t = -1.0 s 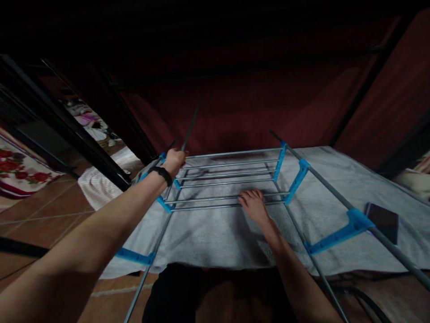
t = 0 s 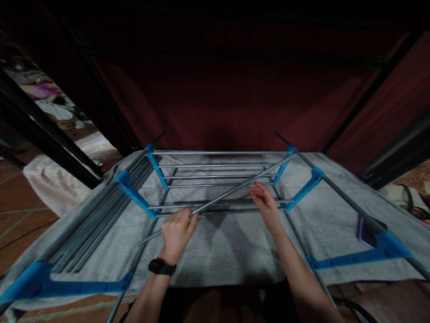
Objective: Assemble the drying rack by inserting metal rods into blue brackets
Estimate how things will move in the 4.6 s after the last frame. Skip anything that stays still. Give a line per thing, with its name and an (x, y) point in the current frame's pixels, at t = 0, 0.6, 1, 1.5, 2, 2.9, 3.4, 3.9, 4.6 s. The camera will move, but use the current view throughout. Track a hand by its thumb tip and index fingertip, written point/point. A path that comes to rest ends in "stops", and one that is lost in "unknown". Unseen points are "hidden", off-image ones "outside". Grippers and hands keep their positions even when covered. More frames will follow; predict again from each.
gray metal rod: (222, 196) (227, 208) (224, 212) (222, 213) (224, 209) (222, 218) (223, 217) (224, 216) (227, 218)
left hand: (197, 213)/(191, 219) (201, 217)/(198, 219) (204, 220)/(202, 217) (202, 220)/(198, 219) (201, 216)/(197, 210) (208, 223)/(203, 222) (200, 222)/(201, 221) (205, 220)/(202, 218) (209, 223)/(204, 220)
right hand: (255, 196)/(256, 184) (270, 194)/(267, 194) (267, 199)/(265, 198) (271, 199)/(271, 199) (273, 196)/(272, 198) (276, 215)/(277, 212) (276, 214)/(277, 211) (277, 212)/(281, 212) (284, 212)/(284, 210)

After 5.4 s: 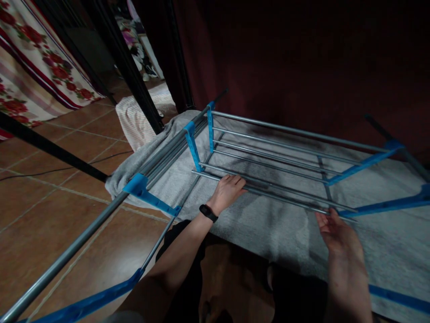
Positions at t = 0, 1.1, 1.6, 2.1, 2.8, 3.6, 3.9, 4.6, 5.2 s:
gray metal rod: (263, 193) (266, 190) (269, 188) (272, 189) (273, 192) (279, 194) (279, 191) (264, 185) (275, 190)
left hand: (247, 192)/(242, 188) (243, 187)/(238, 183) (238, 184)/(237, 181) unknown
right hand: (329, 212)/(332, 209) (340, 205)/(342, 206) (359, 205)/(358, 206) (364, 209)/(364, 208) (358, 211)/(357, 213) (386, 218)/(375, 214) (368, 208)/(365, 205) (348, 206)/(348, 205) (349, 206)/(345, 207)

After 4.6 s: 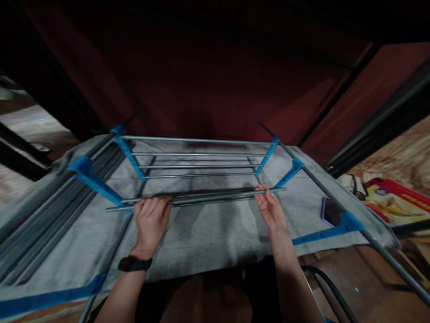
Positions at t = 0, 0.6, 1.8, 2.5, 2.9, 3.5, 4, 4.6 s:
gray metal rod: (205, 199) (217, 199) (214, 200) (216, 191) stops
left hand: (171, 204)/(173, 200) (172, 204)/(177, 198) (176, 204)/(186, 196) (175, 195)/(183, 187) (174, 198)/(182, 191) stops

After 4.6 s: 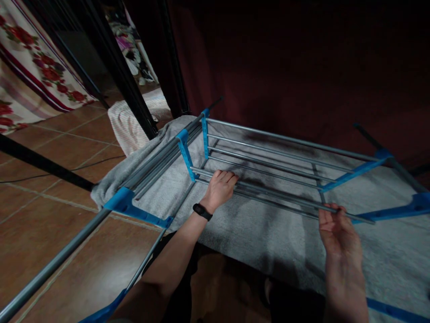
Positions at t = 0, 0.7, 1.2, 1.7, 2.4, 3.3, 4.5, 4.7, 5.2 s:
gray metal rod: (270, 193) (270, 193) (265, 189) (261, 185) (267, 187) (266, 187) (272, 181) (275, 180) (277, 179)
left hand: (232, 183)/(238, 180) (232, 182)/(237, 180) (232, 181)/(237, 178) (228, 178)/(233, 173) (234, 180)/(234, 176) (237, 182)/(236, 179) (238, 179)/(237, 175) (239, 178)/(239, 174) (241, 175)/(241, 171)
right hand: (338, 212)/(341, 212) (342, 209)/(343, 211) (340, 206)/(339, 209) (334, 204)/(339, 207) (342, 200)/(343, 205) (340, 199)/(343, 204) (359, 191)/(349, 193) (366, 190)/(355, 191) (373, 188)/(363, 191)

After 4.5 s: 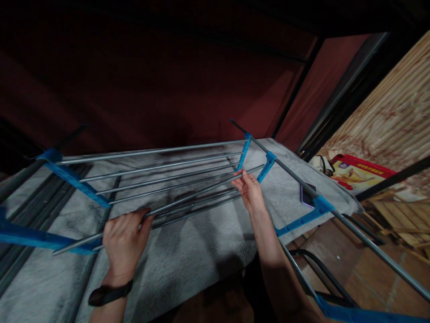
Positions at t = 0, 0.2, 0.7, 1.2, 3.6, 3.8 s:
gray metal rod: (187, 196) (188, 195) (189, 193) (182, 190) stops
left hand: (152, 216)/(149, 212) (153, 214)/(150, 209) (153, 210)/(151, 206) (148, 209)/(147, 201) (141, 199)/(144, 190) (140, 200)/(144, 190)
right hand: (243, 170)/(241, 173) (245, 168)/(243, 171) (247, 165)/(245, 169) (249, 166)/(247, 169) (256, 178)/(272, 164) (257, 178)/(273, 165)

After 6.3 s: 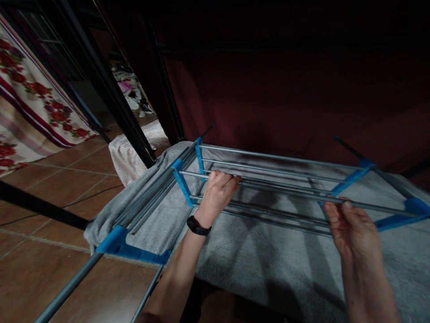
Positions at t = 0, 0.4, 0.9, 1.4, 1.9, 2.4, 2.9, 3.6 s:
left hand: (238, 185)/(241, 180) (238, 185)/(241, 180) (237, 186)/(241, 179) (231, 190)/(232, 186) (179, 184)/(178, 188) (186, 176)/(176, 168) (179, 176)/(178, 170) (178, 177)/(180, 172)

